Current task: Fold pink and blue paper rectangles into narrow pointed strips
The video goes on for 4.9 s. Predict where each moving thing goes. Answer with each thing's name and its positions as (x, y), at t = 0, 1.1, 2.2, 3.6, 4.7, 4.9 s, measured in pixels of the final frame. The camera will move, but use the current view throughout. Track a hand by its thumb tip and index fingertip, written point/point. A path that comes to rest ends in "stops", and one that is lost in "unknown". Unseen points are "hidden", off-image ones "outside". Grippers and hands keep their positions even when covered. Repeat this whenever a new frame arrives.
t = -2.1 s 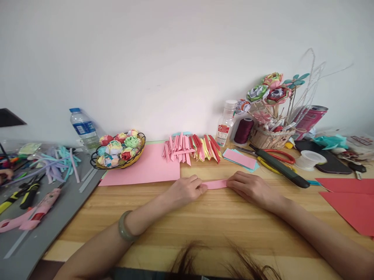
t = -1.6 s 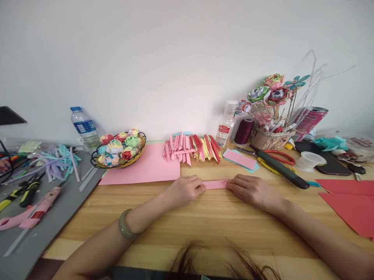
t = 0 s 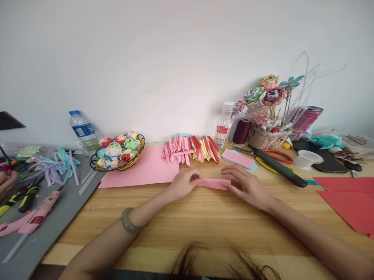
left hand: (199, 180)/(201, 181) (199, 182)/(202, 182) (201, 186)/(216, 188) (198, 186)/(216, 190) (191, 187)/(202, 191) (204, 189)/(218, 184)

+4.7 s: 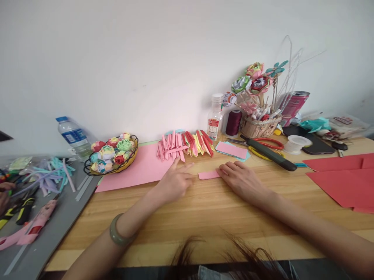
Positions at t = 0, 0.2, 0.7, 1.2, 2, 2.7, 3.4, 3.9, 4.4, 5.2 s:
left hand: (187, 182)/(198, 184) (199, 182)/(213, 176) (196, 190)/(202, 182) (202, 190)/(208, 184) (207, 196)/(215, 187) (207, 194)/(213, 187) (211, 196)/(213, 191) stops
right hand: (225, 175)/(219, 174) (220, 178)/(216, 176) (228, 176)/(220, 173) (216, 183)/(211, 179) (221, 186)/(217, 189) (223, 180)/(219, 183) (218, 181)/(219, 185) (217, 178)/(221, 185) stops

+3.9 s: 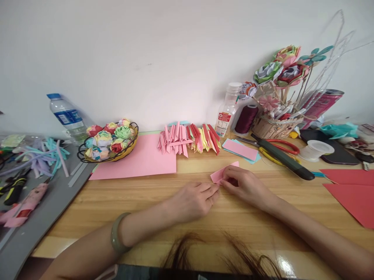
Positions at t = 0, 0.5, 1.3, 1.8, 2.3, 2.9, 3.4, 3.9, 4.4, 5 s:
small pink paper rectangle: (221, 174) (221, 174) (222, 173) (220, 175) (228, 196) (230, 197) (229, 198) (229, 199) (226, 202) (226, 201)
left hand: (213, 200)/(218, 192) (213, 200)/(217, 193) (212, 199)/(217, 192) (208, 195)/(216, 188) (207, 190)/(214, 185) (209, 189)/(214, 182) (203, 186)/(217, 182) (207, 190)/(216, 184) stops
right hand: (222, 179)/(225, 186) (222, 180)/(225, 186) (223, 179)/(226, 184) (227, 181)/(224, 184) (223, 177)/(224, 181) (222, 178)/(217, 179) (223, 183)/(217, 184) (225, 184)/(218, 185) (229, 185)/(219, 185) (231, 187)/(216, 186)

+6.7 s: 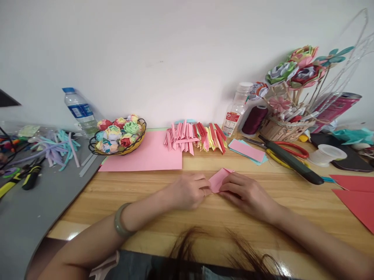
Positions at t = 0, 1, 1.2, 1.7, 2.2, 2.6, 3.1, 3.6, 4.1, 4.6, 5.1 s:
small pink paper rectangle: (219, 180) (218, 179) (219, 180) (221, 199) (221, 201) (224, 200) (223, 201) (223, 202) (224, 200) (217, 183) (215, 183)
left hand: (208, 192)/(210, 193) (212, 194)/(217, 191) (212, 192)/(214, 189) (210, 195)/(212, 192) (209, 189)/(216, 186) (211, 189)/(215, 187) (212, 188)/(216, 188) (212, 190)/(217, 188) (209, 190)/(216, 187) (211, 188)/(203, 183) (209, 189)/(204, 187)
right hand: (222, 191)/(221, 195) (224, 187)/(223, 191) (227, 193)/(219, 195) (219, 202)/(215, 204) (224, 179)/(225, 182) (225, 181)/(225, 184) (224, 186)/(223, 190) (224, 190)/(218, 190) (240, 185)/(231, 191) (236, 186)/(225, 181) (232, 190)/(226, 188)

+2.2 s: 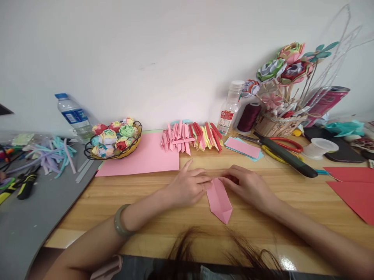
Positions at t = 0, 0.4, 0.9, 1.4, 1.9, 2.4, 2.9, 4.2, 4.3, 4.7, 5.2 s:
small pink paper rectangle: (219, 200) (222, 198) (221, 200) (221, 201) (222, 198) (215, 182) stops
left hand: (207, 188)/(214, 185) (209, 188)/(213, 186) (210, 187)/(214, 187) (210, 189)/(215, 187) (207, 189)/(214, 186) (209, 187)/(201, 183) (206, 188)/(202, 187) (206, 182)/(205, 185) (206, 182)/(204, 185) (206, 179)/(201, 182) (205, 180)/(204, 180)
right hand: (221, 177)/(223, 180) (223, 180)/(223, 182) (221, 185)/(221, 189) (221, 188)/(215, 189) (237, 182)/(229, 189) (233, 184)/(223, 179) (230, 188)/(223, 186) (225, 180)/(228, 184) stops

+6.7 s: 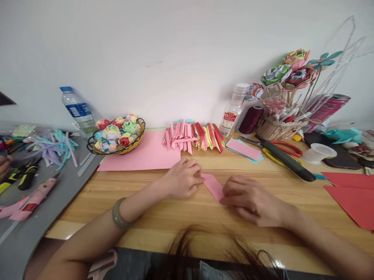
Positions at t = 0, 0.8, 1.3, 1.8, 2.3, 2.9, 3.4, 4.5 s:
small pink paper rectangle: (214, 187) (213, 180) (213, 178) stops
left hand: (199, 184)/(205, 183) (209, 185)/(204, 183) (202, 180)/(203, 182) (202, 179)/(201, 181) (203, 179)/(212, 180) (207, 182)/(209, 178) (194, 171)/(190, 180) (208, 180)/(205, 180)
right hand: (233, 205)/(220, 207) (225, 186)/(219, 183) (225, 180)/(223, 183) (224, 176)/(225, 181) (225, 177)/(221, 179) (226, 186)/(217, 181) (229, 188)/(216, 180) (222, 179)/(220, 181)

